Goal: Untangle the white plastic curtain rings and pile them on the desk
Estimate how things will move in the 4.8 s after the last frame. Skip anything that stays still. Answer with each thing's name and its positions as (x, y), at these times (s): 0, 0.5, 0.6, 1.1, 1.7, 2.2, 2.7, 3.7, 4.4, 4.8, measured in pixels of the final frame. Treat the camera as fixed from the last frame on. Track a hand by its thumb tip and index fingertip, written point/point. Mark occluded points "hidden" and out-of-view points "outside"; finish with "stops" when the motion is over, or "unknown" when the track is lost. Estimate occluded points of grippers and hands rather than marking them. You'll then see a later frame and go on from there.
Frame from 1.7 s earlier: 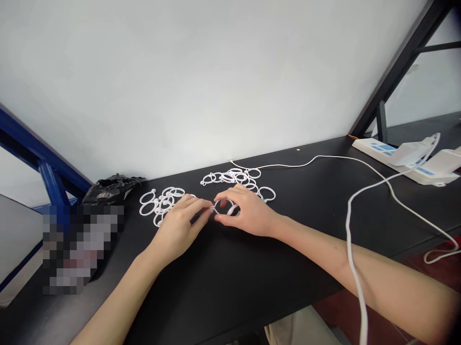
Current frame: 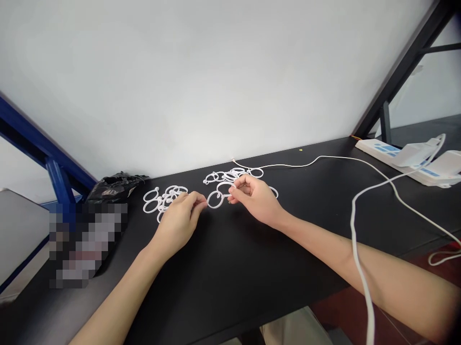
white plastic curtain ring: (225, 191) (225, 192) (225, 193) (223, 203) (229, 210) (227, 209) (201, 194) hidden hidden hidden
left hand: (204, 202)/(205, 206) (176, 197)/(174, 198) (187, 196)/(185, 193) (209, 208)/(210, 206) (214, 213)/(216, 216) (213, 210)/(215, 212) (191, 195)/(192, 197) (204, 202)/(205, 201) (200, 203)/(203, 206) (176, 194)/(175, 192)
right hand: (229, 188)/(235, 190) (229, 190)/(232, 192) (228, 193)/(231, 192) (221, 210)/(214, 190) (223, 220)/(222, 211) (219, 220)/(220, 207) (221, 202)/(218, 189) (211, 207)/(208, 188) (208, 215)/(207, 193) (208, 196)/(214, 188)

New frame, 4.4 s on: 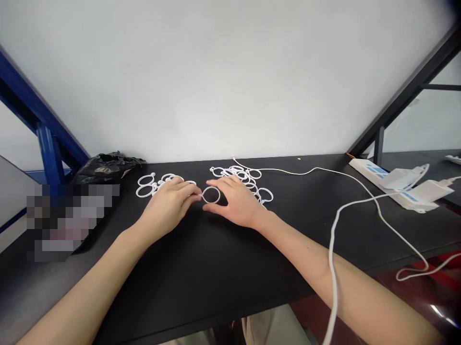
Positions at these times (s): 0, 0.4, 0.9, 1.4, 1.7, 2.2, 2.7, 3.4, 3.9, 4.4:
white plastic curtain ring: hidden (219, 172) (208, 187) (210, 195) (210, 196) hidden hidden hidden hidden hidden
white plastic curtain ring: hidden hidden hidden hidden hidden (228, 181) (199, 194) (195, 193) (197, 195) (201, 195)
left hand: (198, 194)/(200, 198) (175, 183)/(173, 180) (198, 192)/(201, 185) (198, 194)/(202, 192) (199, 195)/(201, 192) (177, 183)/(175, 180) (195, 189)/(199, 187) (202, 192)/(202, 181) (204, 199)/(207, 185) (202, 201)/(202, 195)
right hand: (204, 207)/(206, 186) (205, 189)/(212, 182) (209, 193)/(201, 194) (203, 202)/(202, 188) (202, 202)/(201, 193) (230, 184)/(225, 186) (205, 197)/(201, 187) (207, 192)/(201, 191) (206, 192)/(203, 195) (218, 187)/(215, 190)

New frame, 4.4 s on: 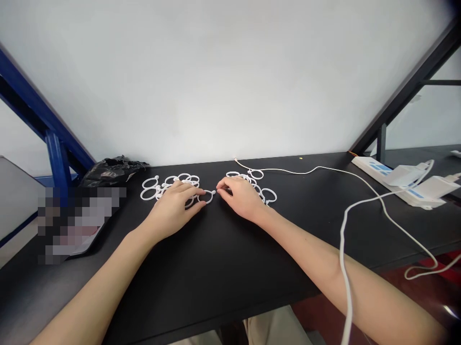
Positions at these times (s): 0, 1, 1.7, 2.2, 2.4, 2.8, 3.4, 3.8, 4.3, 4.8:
white plastic curtain ring: hidden (207, 184) (202, 197) (204, 197) (187, 193) hidden hidden hidden hidden hidden
white plastic curtain ring: hidden hidden hidden hidden (222, 184) (213, 187) (203, 196) (205, 199) hidden hidden
white plastic curtain ring: hidden hidden hidden hidden hidden hidden hidden hidden (237, 182) (212, 191)
left hand: (206, 202)/(206, 197) (209, 201)/(204, 183) (205, 204)/(211, 184) (206, 203)/(211, 185) (191, 191)/(188, 175) (201, 199)/(202, 178) (205, 201)/(208, 188) (208, 205)/(207, 193) (183, 188)/(181, 170) (204, 198)/(206, 185)
right hand: (221, 188)/(218, 191) (209, 189)/(209, 194) (211, 192)/(204, 192) (211, 192)/(206, 195) (221, 184)/(219, 177) (220, 192)/(216, 194) (210, 195)/(209, 197) (211, 193)/(208, 197) (230, 186)/(234, 180) (215, 192)/(211, 193)

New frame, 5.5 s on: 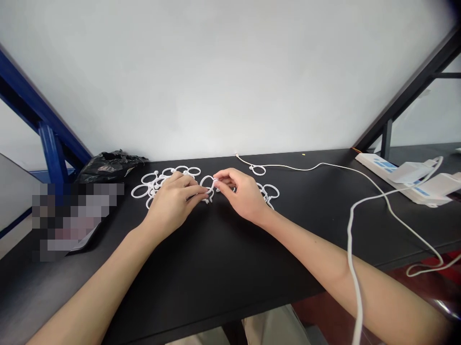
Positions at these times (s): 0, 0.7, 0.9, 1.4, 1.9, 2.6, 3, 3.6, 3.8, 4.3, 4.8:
white plastic curtain ring: hidden hidden hidden hidden hidden (226, 188) (209, 187) (200, 191) (201, 193) (201, 194) (184, 190)
left hand: (205, 194)/(207, 192) (205, 193)/(207, 195) (206, 192)/(207, 196) (186, 184)/(187, 180) (206, 203)/(209, 193) (194, 187)/(190, 174) (204, 196)/(205, 178) (207, 197)/(207, 176) (208, 199)/(209, 177) (209, 201)/(212, 184) (186, 184)/(190, 181)
right hand: (216, 182)/(213, 180) (218, 180)/(215, 183) (217, 180)/(215, 182) (205, 205)/(207, 204) (211, 193)/(204, 193) (216, 188)/(216, 176) (215, 189)/(212, 192) (209, 189)/(206, 179) (214, 189)/(204, 186) (212, 189)/(206, 191) (235, 176)/(235, 175)

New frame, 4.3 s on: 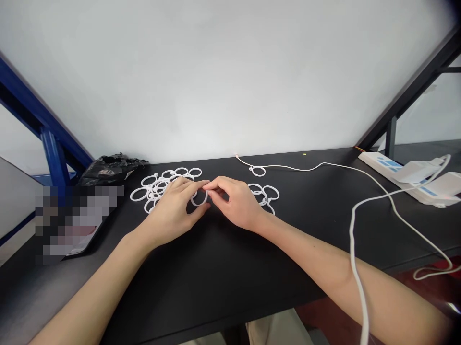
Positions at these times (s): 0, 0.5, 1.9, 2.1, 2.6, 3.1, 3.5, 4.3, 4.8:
white plastic curtain ring: (200, 196) (183, 192) hidden hidden hidden hidden hidden hidden hidden
white plastic curtain ring: hidden hidden (213, 190) (211, 190) (202, 192) (203, 194) (202, 195) hidden hidden
white plastic curtain ring: hidden hidden hidden hidden hidden hidden hidden (219, 194) (199, 198)
left hand: (208, 203)/(210, 186) (185, 187)/(189, 183) (207, 201)/(206, 179) (209, 203)/(209, 182) (208, 198)/(206, 180) (208, 198)/(209, 183) (209, 199)/(210, 186) (209, 200)/(208, 181) (210, 203)/(213, 196)
right hand: (210, 191)/(204, 193) (234, 178)/(234, 176) (210, 197)/(204, 181) (209, 194)/(200, 184) (212, 190)/(198, 186) (215, 190)/(202, 189) (214, 189)/(203, 189) (216, 187)/(209, 183) (206, 197)/(205, 194)

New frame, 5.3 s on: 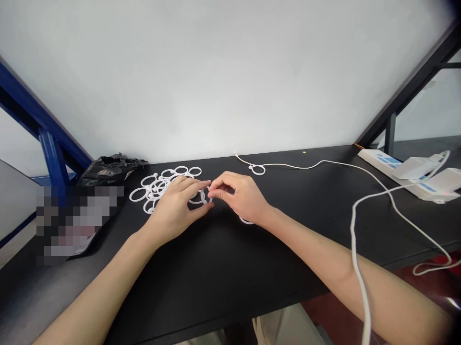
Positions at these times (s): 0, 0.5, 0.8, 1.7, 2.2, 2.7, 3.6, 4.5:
white plastic curtain ring: (205, 196) (199, 197) (192, 200) hidden hidden hidden hidden hidden
white plastic curtain ring: hidden (241, 193) (232, 190) (207, 196) (206, 196) hidden hidden hidden
white plastic curtain ring: (247, 216) (247, 216) (247, 216) (247, 216) (247, 216) (247, 216) (236, 205) (228, 201)
left hand: (210, 201)/(211, 186) (195, 192)/(188, 176) (190, 191)/(186, 177) (211, 206)/(210, 186) (211, 204)/(209, 189) (190, 187)/(186, 169) (217, 205)/(215, 197) (225, 210)/(217, 203)
right hand: (210, 190)/(210, 193) (232, 190)/(245, 188) (228, 186)/(223, 182) (217, 196)/(214, 195) (214, 190)/(209, 194) (219, 183)/(223, 181) (228, 196)/(234, 200) (214, 192)/(214, 190)

